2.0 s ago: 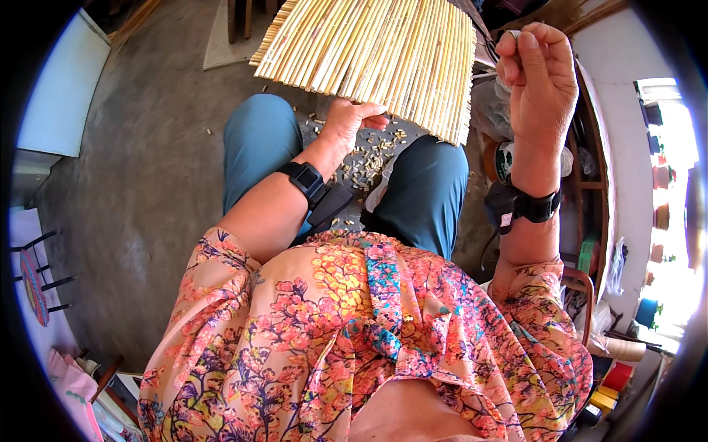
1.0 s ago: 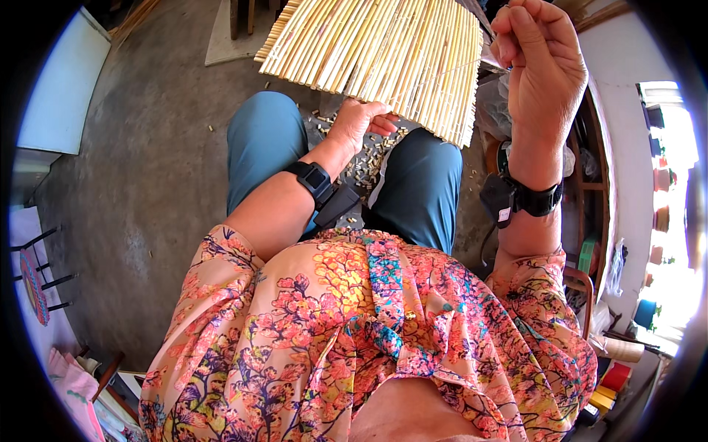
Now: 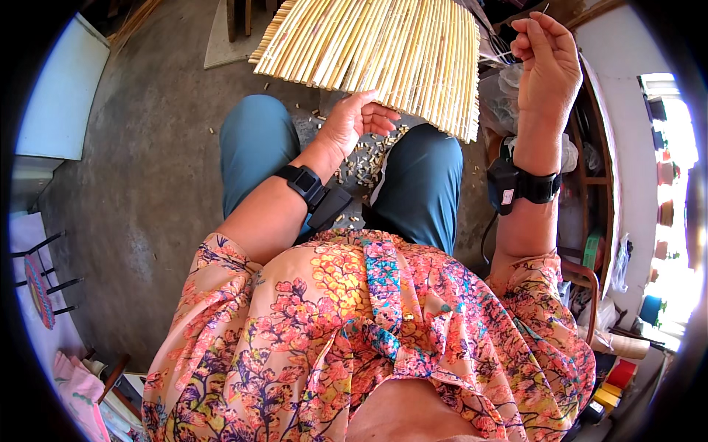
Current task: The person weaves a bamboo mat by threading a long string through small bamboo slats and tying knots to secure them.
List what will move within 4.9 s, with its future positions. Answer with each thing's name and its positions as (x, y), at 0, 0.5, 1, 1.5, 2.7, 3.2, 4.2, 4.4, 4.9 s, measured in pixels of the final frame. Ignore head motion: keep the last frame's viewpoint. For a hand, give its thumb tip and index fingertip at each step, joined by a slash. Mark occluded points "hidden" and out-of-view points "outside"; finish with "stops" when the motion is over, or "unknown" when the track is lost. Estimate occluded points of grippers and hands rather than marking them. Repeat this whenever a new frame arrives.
bamboo slat mat: (374, 50) (374, 49) (371, 49) (371, 47) (369, 49) (368, 48) (375, 46) (376, 43) (362, 11)
needle with white string: (540, 14) (524, 30) (505, 24) (404, 87) (398, 92) (393, 90) (417, 111) stops
left hand: (374, 93)/(389, 107) (372, 94)/(385, 109) (376, 95)/(386, 105) (379, 98)/(386, 108) (380, 98)/(385, 107) (379, 97)/(384, 107) (378, 92)/(381, 102) (377, 93)/(378, 101) (365, 65)/(364, 62)
right hand: (536, 23)/(531, 14) (533, 25)/(529, 17) (517, 15)/(510, 15) (409, 86)/(408, 85) (408, 93)/(409, 92) (402, 87)/(402, 85) (472, 107)/(487, 96) (463, 110)/(473, 103) (431, 108)/(441, 94)

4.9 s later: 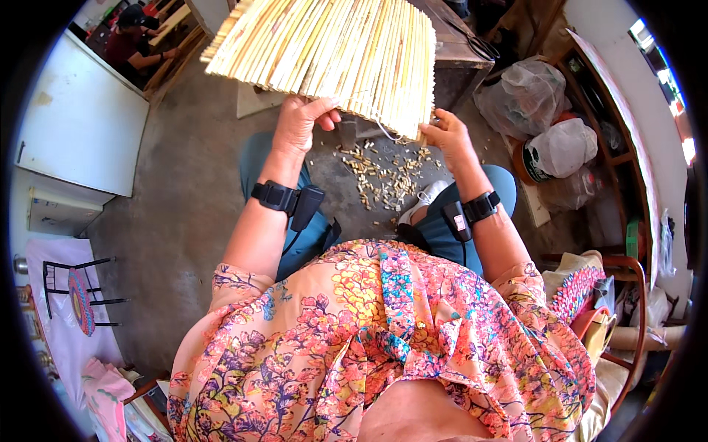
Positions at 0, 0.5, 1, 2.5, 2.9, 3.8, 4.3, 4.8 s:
bamboo slat mat: (332, 55) outside (428, 89) (445, 80) (457, 66) (463, 59) (461, 43) (471, 28)
needle with white string: (385, 130) (385, 130) hidden (404, 121) (420, 103) (428, 85) (430, 66) (431, 56)
left hand: (335, 99)/(337, 97) (318, 78)/(309, 71) (374, 154)/(368, 150) (402, 115)/(407, 85) (412, 94)/(425, 64) (420, 79)/(430, 51) (420, 56)/(430, 30) (455, 23)/(442, 9)
right hand: (420, 124)/(432, 110) (397, 50)/(393, 34) (459, 120)/(431, 91) (448, 123)/(440, 113) (429, 103)/(419, 98) (439, 86)/(432, 74) (443, 65)/(433, 51) (447, 39)/(436, 31)

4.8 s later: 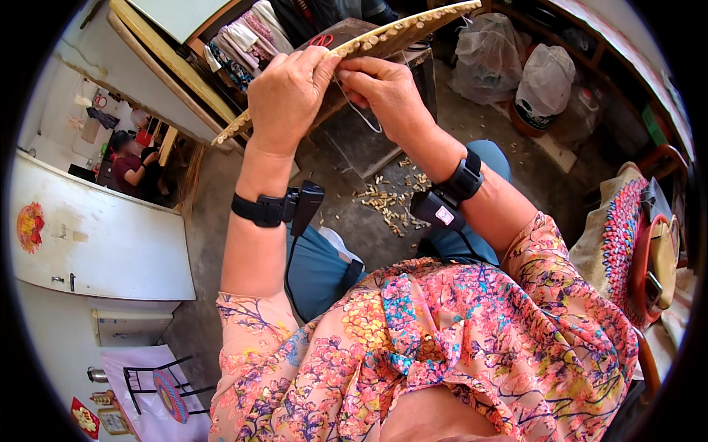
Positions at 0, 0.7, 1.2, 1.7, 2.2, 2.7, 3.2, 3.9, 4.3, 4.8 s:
bamboo slat mat: (354, 50) (330, 26) (331, 23) (332, 22) (330, 21) (334, 17) stops
needle with white string: (343, 93) (304, 37) (303, 34) (303, 33) (303, 35) (313, 28) stops
left hand: (337, 57)/(325, 52) (297, 15)/(294, 21) (300, 13)/(292, 20) (301, 11)/(292, 19) (302, 9)/(291, 18) outside/(283, 11) stops
right hand: (344, 72)/(334, 71) (306, 38)/(303, 36) (305, 37)/(301, 33) (304, 35)/(301, 34) (315, 46)/(310, 47) (320, 34)/(318, 40) (316, 28)/(311, 34) (318, 28)/(312, 35) (318, 27)/(312, 34) (313, 25)/(311, 32)

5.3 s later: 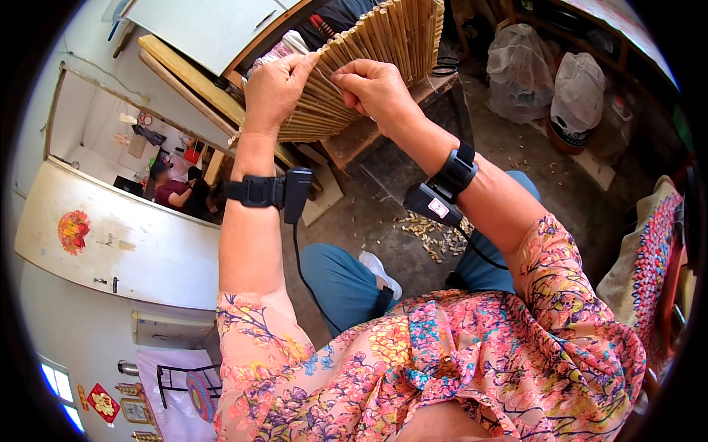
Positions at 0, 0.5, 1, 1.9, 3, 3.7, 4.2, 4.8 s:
bamboo slat mat: (356, 61) (391, 140) (392, 150) (397, 153) (394, 153) (395, 154) (396, 158) (392, 160)
needle with white string: (330, 76) (418, 184) hidden hidden hidden hidden hidden hidden
left hand: (316, 54)/(310, 61) (407, 175)/(383, 168) (416, 196)/(392, 184) (396, 201)/(400, 179) (394, 201)/(398, 175) (395, 199)/(399, 178) (397, 208)/(402, 182) (395, 207)/(396, 187)
right hand: (336, 77)/(333, 81) (421, 186)/(413, 182) (426, 200)/(421, 195) (426, 202)/(421, 200) (421, 200)/(418, 202) (422, 199)/(419, 201) (422, 200)/(419, 210) (418, 200)/(417, 196)

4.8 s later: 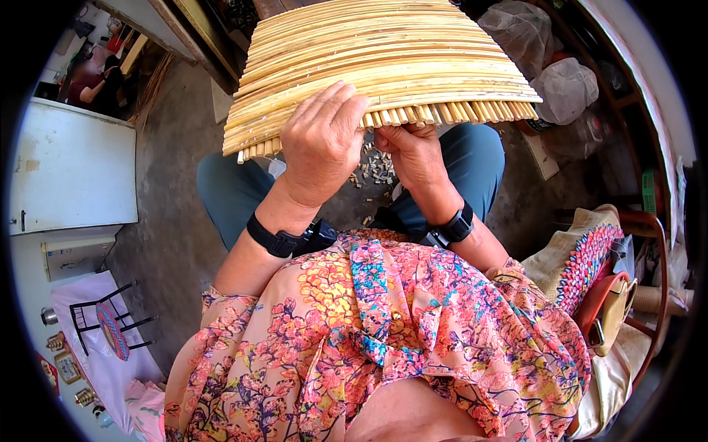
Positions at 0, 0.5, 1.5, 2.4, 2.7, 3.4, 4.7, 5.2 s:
bamboo slat mat: (371, 62) (374, 50) (384, 34) (396, 17) (394, 18) (395, 19) outside outside
needle with white string: hidden hidden hidden (381, 64) (374, 66) (366, 69) outside outside
left hand: (352, 121)/(366, 97) (358, 104)/(358, 81) (378, 88)/(354, 70) (376, 60)/(354, 43) (372, 55)/(352, 41) (368, 60)/(340, 48) outside outside
right hand: (381, 120)/(381, 115) (378, 106)/(378, 102) (379, 87)/(375, 87) (371, 70)/(366, 68) (374, 67)/(368, 65) (368, 71)/(363, 71) outside outside

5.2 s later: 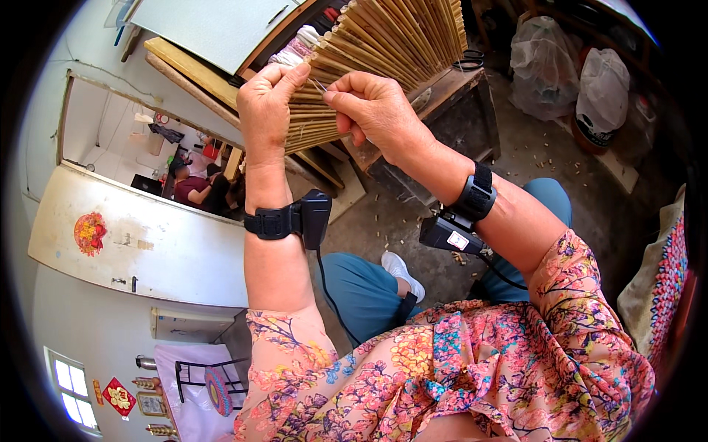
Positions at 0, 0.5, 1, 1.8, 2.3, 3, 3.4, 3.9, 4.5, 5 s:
bamboo slat mat: (374, 55) (377, 56) (397, 81) (428, 128) (433, 159) (432, 163) stops

